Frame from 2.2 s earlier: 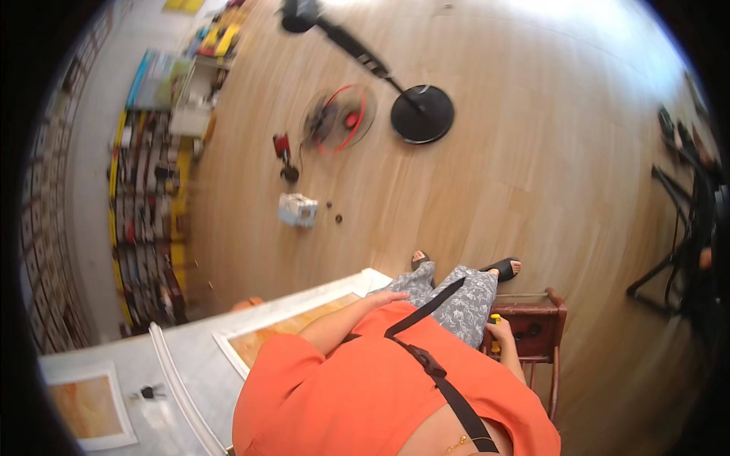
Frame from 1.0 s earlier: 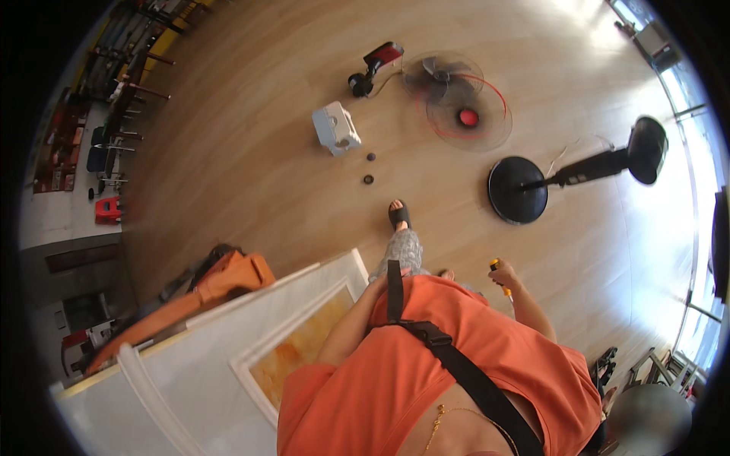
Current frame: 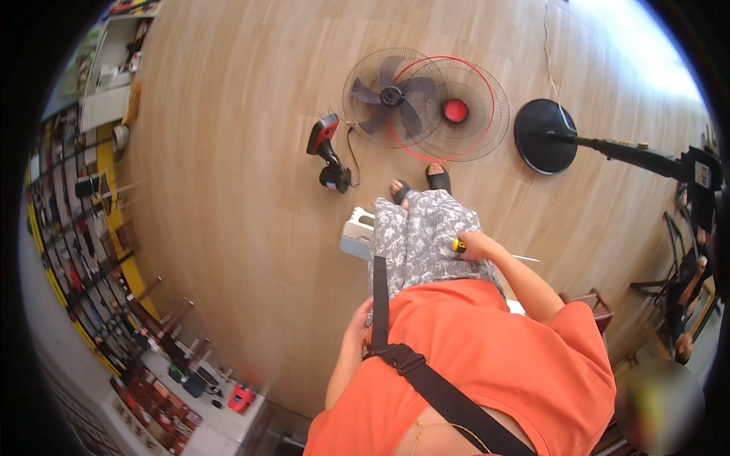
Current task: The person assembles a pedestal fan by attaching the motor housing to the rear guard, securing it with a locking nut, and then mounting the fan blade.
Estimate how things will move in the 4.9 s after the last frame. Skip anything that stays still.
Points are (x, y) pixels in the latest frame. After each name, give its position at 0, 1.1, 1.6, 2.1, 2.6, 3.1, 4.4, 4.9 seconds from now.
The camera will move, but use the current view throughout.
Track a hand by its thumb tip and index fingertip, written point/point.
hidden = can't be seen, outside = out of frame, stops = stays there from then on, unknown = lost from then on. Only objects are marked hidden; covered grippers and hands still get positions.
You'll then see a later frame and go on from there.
yellow-handled screwdriver: (470, 247) hidden (430, 270) (454, 257) (439, 253) (433, 273) stops
left hand: (371, 295)/(379, 300) (312, 254)/(315, 258) (334, 238)/(338, 237) (331, 229)/(333, 237) (309, 207)/(312, 207) (296, 186)/(307, 183) (339, 176)/(333, 162) (354, 179)/(330, 168)
right hand: (460, 260)/(461, 243) (376, 294)/(367, 300) (386, 278)/(384, 270) (453, 247)/(453, 245) (441, 254)/(443, 249) (443, 170)/(438, 159) (416, 196)/(419, 192) (441, 129)/(450, 130)

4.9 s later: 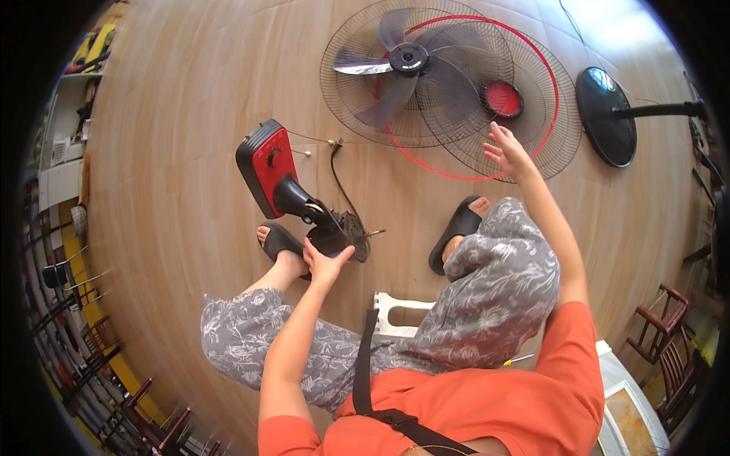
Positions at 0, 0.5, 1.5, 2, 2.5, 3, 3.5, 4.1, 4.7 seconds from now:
black fan motor with red control panel: (313, 212) (306, 215) (322, 204) (334, 203) (339, 200) (339, 200) (339, 200) (339, 200) (341, 210)
black wire rear fan guard: (415, 71) (418, 85) (487, 118) (636, 105) (494, 71) (366, 149) (398, 248) (452, 269) (461, 221)
translucent gray fan blade: (408, 58) (406, 66) (393, 153) stops
left hand: (352, 250)/(304, 238) (337, 232)/(312, 225) (365, 218)/(336, 197) (354, 230)/(331, 209) (348, 212)/(355, 185) (229, 215)/(249, 193) (374, 262)/(362, 239) (355, 264)/(323, 224) (349, 207)/(334, 197)

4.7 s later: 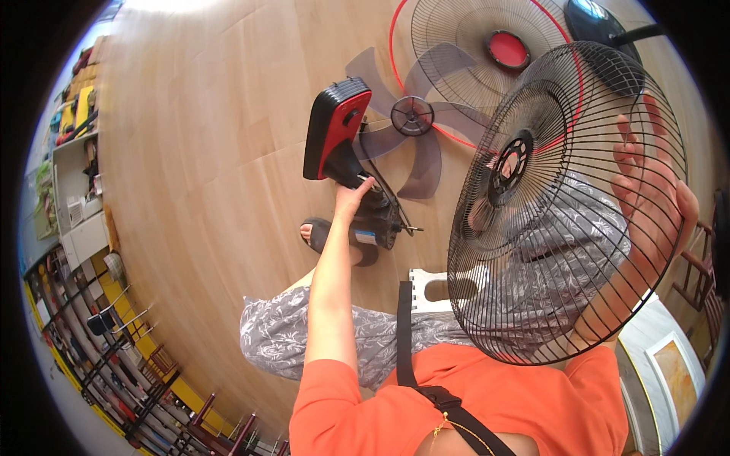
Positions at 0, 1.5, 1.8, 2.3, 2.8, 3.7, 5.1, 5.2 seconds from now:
black fan motor with red control panel: (363, 187) (346, 257) (382, 279) (401, 272) (387, 250) (390, 229) (411, 253) (407, 255)
black wire rear fan guard: (525, 173) (531, 179) (530, 173) (525, 177) (546, 160) (550, 214) (548, 209) (542, 205)
left hand: (371, 182)/(353, 174) (358, 223)/(360, 254) (394, 253)/(391, 280) (413, 249)/(410, 272) (376, 248)/(377, 262) (373, 223)/(371, 235) (386, 274)/(395, 267) (380, 275)/(389, 271)
right hand: (669, 161)/(634, 117) (649, 138)/(628, 119) (651, 139)/(625, 122) (663, 153)/(628, 110) (646, 150)/(627, 134) (642, 241)/(636, 186) (621, 295)/(629, 248) (622, 290)/(629, 244)

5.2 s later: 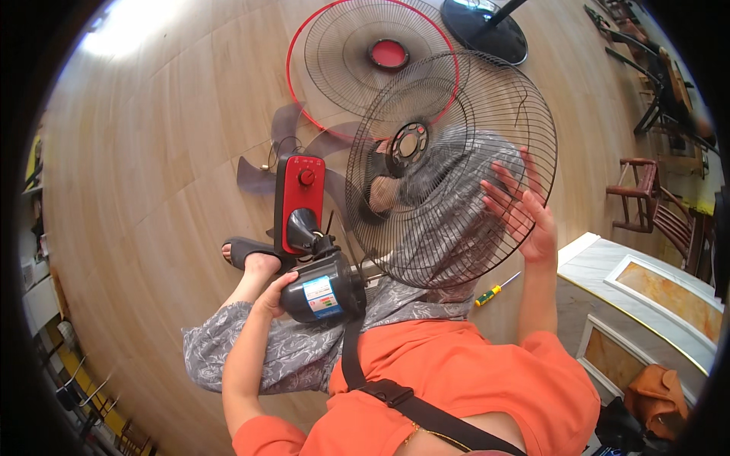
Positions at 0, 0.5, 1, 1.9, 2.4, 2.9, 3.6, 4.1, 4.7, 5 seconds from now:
black fan motor with red control panel: (318, 251) (282, 242) (290, 227) (274, 250) (258, 239) (264, 244) (268, 237) (272, 242) (247, 226) (216, 236)
black wire rear fan guard: (420, 150) (422, 122) (395, 90) (256, 152) (290, 76) (349, 82) (349, 82) (351, 71) (211, 202) (163, 229)
left hand: (295, 274)/(305, 272) (251, 252)/(275, 254) (259, 242)/(286, 236) (248, 260)/(273, 237) (233, 263)/(257, 238) (236, 264)/(265, 236) (240, 265)/(268, 241) (244, 274)/(265, 254) (223, 254)/(242, 231) (185, 286)/(205, 246)
right hand: (529, 191)/(520, 153) (572, 114)/(546, 77) (573, 58)/(534, 4) (421, 160)/(351, 87) (390, 99)/(349, 75) (362, 194)/(344, 183) (313, 158)/(331, 153) (356, 155)/(341, 142) (365, 211)/(343, 195) (307, 289)/(283, 282)

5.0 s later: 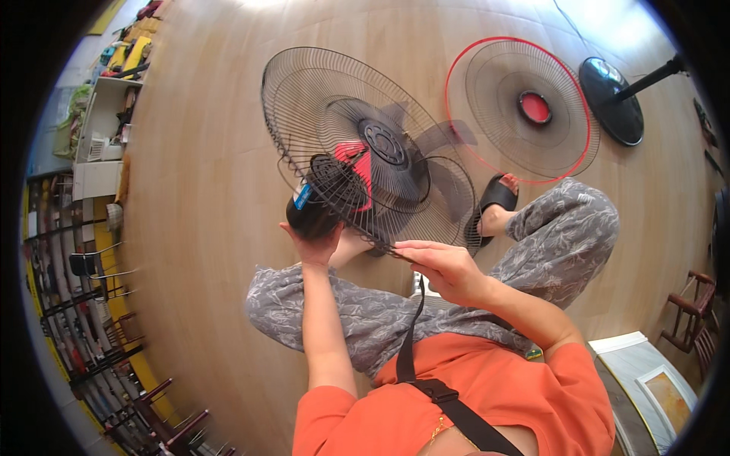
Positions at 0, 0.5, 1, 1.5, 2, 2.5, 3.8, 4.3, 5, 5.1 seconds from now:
black fan motor with red control panel: (331, 194) (325, 192) (343, 206) (348, 203) (354, 200) (359, 196) (377, 213) (373, 214) (368, 221) (367, 220)
black wire rear fan guard: (379, 146) (354, 131) (231, 159) (268, 165) (219, 192) (243, 219) (308, 210) (337, 203) (349, 193) (348, 191)
left hand: (281, 224)/(316, 198) (279, 231)/(303, 208) (272, 216)/(300, 195) unknown
right hand: (415, 267)/(400, 252) (386, 284)/(360, 276) (360, 356)/(343, 347) (393, 332)/(374, 315) (379, 334)/(359, 315) (403, 329)/(383, 315) (379, 344)/(356, 328) (394, 216)/(397, 169) (451, 175)/(444, 177) (451, 177)/(444, 178)

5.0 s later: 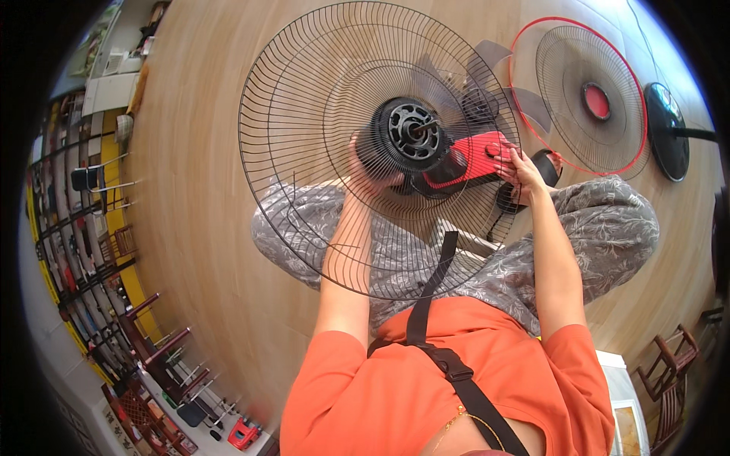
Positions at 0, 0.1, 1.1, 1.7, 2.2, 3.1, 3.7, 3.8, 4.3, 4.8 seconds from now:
black fan motor with red control panel: (424, 165) (423, 163) (421, 151) (420, 152) (420, 151) (421, 152) (421, 152) (422, 153) (423, 155) (421, 146)
black wire rear fan guard: (411, 131) (410, 129) (402, 120) (401, 119) (400, 119) (399, 122) (395, 124) (396, 126) (402, 127) (400, 121)
right hand: (514, 145)/(504, 144) (513, 147)/(504, 145) (517, 165)/(509, 162) unknown

